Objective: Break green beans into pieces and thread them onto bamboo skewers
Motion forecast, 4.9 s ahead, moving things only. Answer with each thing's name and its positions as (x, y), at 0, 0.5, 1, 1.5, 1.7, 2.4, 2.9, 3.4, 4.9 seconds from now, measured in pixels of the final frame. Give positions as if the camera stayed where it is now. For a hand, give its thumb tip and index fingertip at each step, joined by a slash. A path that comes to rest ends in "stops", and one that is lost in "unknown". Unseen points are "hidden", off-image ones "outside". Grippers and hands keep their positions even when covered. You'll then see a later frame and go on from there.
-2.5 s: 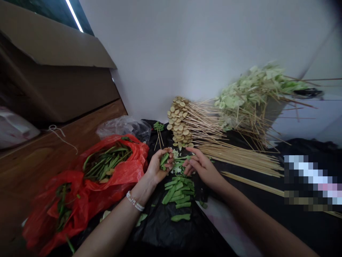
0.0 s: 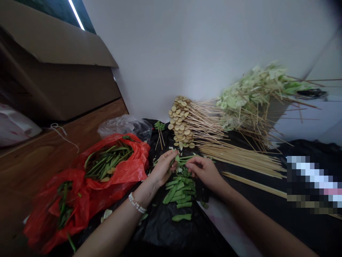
handful of green bean pieces: (174, 163) (168, 155) (171, 157) (174, 159) (172, 157) (178, 165) (175, 160) (176, 162) (177, 164)
green bean pod: hidden (186, 159) (186, 161) (186, 161) (186, 161) (186, 162) (185, 159) (195, 151) (186, 162)
left hand: (178, 151)/(176, 157) (177, 155)/(176, 156) (174, 159)/(175, 158) (180, 158)/(182, 158) (179, 156)/(181, 151) (184, 164)/(187, 161) (185, 161)/(185, 162) (184, 164)/(185, 165) (185, 163)/(187, 163)
right hand: (186, 165)/(186, 167) (191, 163)/(191, 165) (193, 160)/(190, 158) (195, 160)/(192, 160) (195, 160)/(193, 159) (190, 164)/(189, 165) (189, 164)/(187, 164) (202, 149)/(198, 148) (192, 163)/(191, 164)

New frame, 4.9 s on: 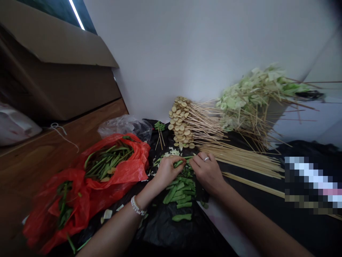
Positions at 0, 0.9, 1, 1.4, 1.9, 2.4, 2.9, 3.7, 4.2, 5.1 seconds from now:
handful of green bean pieces: (177, 164) (182, 170) (181, 168) (177, 162) (166, 165) (173, 163) (173, 162) (164, 151) (171, 156) (179, 167)
green bean pod: (186, 162) (200, 158) (196, 156) (186, 160) hidden hidden hidden hidden hidden hidden
long green bean pod: hidden hidden hidden hidden (185, 162) (185, 162) (185, 162) (187, 152) (186, 156) (187, 165)
left hand: (186, 164)/(188, 163) (191, 173)/(193, 173) (190, 171)/(192, 168) (189, 164)/(189, 163) (175, 156)/(176, 155) (177, 166)/(176, 165) (177, 167)/(175, 164) (171, 151)/(172, 151) (178, 155)/(179, 155) (184, 166)/(188, 169)
right hand: (192, 163)/(192, 164) (201, 150)/(199, 149) (202, 148)/(201, 148) (191, 160)/(190, 159) (195, 155)/(191, 155) (196, 155)/(192, 154) (194, 161)/(190, 158) (197, 158)/(194, 160) (194, 160)/(191, 155) (188, 167)/(189, 170)

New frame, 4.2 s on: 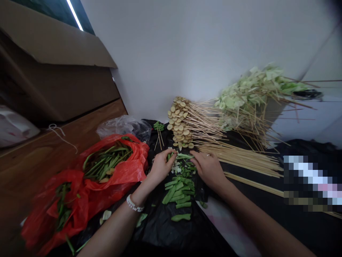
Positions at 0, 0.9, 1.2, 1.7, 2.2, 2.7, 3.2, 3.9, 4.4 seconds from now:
handful of green bean pieces: (169, 156) (178, 167) (175, 162) (175, 163) (176, 163) (177, 165) (179, 168) (174, 162) (176, 164)
long green bean pod: (185, 156) (186, 165) (184, 162) (199, 153) (194, 151) (186, 161) (186, 166) (198, 154) (191, 161)
left hand: (177, 155)/(178, 155) (183, 166)/(187, 169) (183, 160)/(184, 165) (181, 163)/(184, 158) (185, 163)/(184, 165) (185, 164)/(187, 165) (182, 168)/(183, 173) (179, 163)/(182, 157) (188, 165)/(188, 166)
right hand: (192, 160)/(190, 155) (187, 167)/(188, 170) (186, 164)/(187, 164) (202, 149)/(200, 149) (200, 153)/(199, 142) (191, 163)/(189, 163) (189, 166)/(189, 169) (210, 145)/(209, 145) (197, 151)/(197, 152)

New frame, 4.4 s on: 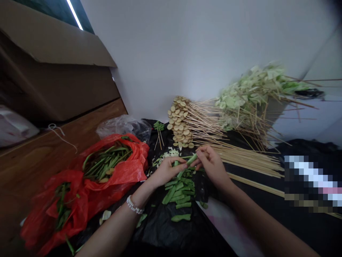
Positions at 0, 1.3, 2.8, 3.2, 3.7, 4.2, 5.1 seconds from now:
handful of green bean pieces: (176, 164) (175, 162) (173, 160) (175, 164) (176, 165) (161, 157) (170, 160)
long green bean pod: (191, 161) (187, 161) (193, 160) (195, 166) (196, 167) (198, 168) hidden
left hand: (188, 165)/(188, 165) (188, 162)/(186, 162) (185, 161)/(181, 160) (184, 163)/(184, 163) (186, 164)/(186, 164) (163, 148)/(163, 148) (175, 158)/(176, 158)
right hand: (197, 151)/(197, 152) (191, 161)/(185, 162) (191, 159)/(186, 157) (189, 163)/(185, 164) (191, 162)/(190, 165) (192, 163)/(191, 165) (195, 159)/(191, 153)

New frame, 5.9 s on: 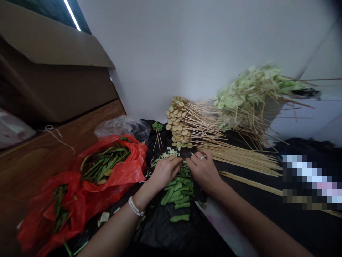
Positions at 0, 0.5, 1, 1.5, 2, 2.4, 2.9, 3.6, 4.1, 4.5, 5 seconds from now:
handful of green bean pieces: (172, 163) (176, 168) (172, 162) (170, 161) (172, 163) (173, 164) (172, 163) (165, 158) (166, 159) (174, 166) (176, 167)
slender green bean pod: (184, 162) (185, 166) (188, 159) (194, 153) (185, 159) (183, 163) (183, 163) (203, 149) (195, 157) (190, 161) (183, 166)
left hand: (181, 165)/(184, 163) (184, 167)/(187, 168) (183, 161)/(184, 161) (181, 162)/(183, 159) (182, 161)/(184, 161) (182, 164)/(185, 165) (180, 163)/(183, 164) (171, 160)/(174, 161) (173, 159)/(173, 159) (186, 168)/(187, 166) (182, 167)/(183, 166)
right hand: (189, 164)/(188, 165) (188, 167)/(188, 171) (193, 156)/(189, 156) (205, 145)/(204, 146) (188, 161)/(186, 154) (188, 164)/(186, 161) (188, 165)/(181, 161) (212, 141)/(210, 140) (200, 148)/(201, 144) (190, 158)/(192, 154) (186, 165)/(184, 164)

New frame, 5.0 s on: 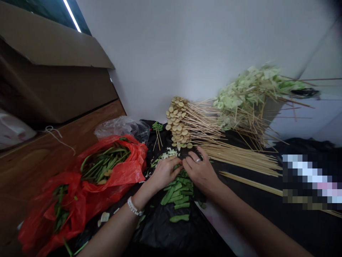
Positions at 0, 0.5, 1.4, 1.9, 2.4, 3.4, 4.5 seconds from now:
handful of green bean pieces: (176, 167) (177, 168) (173, 163) (164, 161) (170, 170) (173, 163) (168, 167)
slender green bean pod: (183, 166) (184, 166) (185, 162) (187, 159) (185, 163) (185, 162) hidden
small bundle of bamboo skewers: (273, 191) (273, 191) (273, 191) (273, 191) (273, 191) (273, 191) (281, 192)
left hand: (182, 167)/(183, 166) (183, 168)/(184, 168) (185, 163)/(184, 162) (169, 149)/(168, 151) (182, 160)/(186, 159) (185, 164)/(184, 161) (176, 156)/(174, 155)
right hand: (186, 165)/(183, 164) (188, 166)/(187, 168) (189, 163)/(185, 165) (189, 161)/(187, 157) (187, 164)/(182, 151) (190, 161)/(187, 164) (242, 175)/(237, 175)

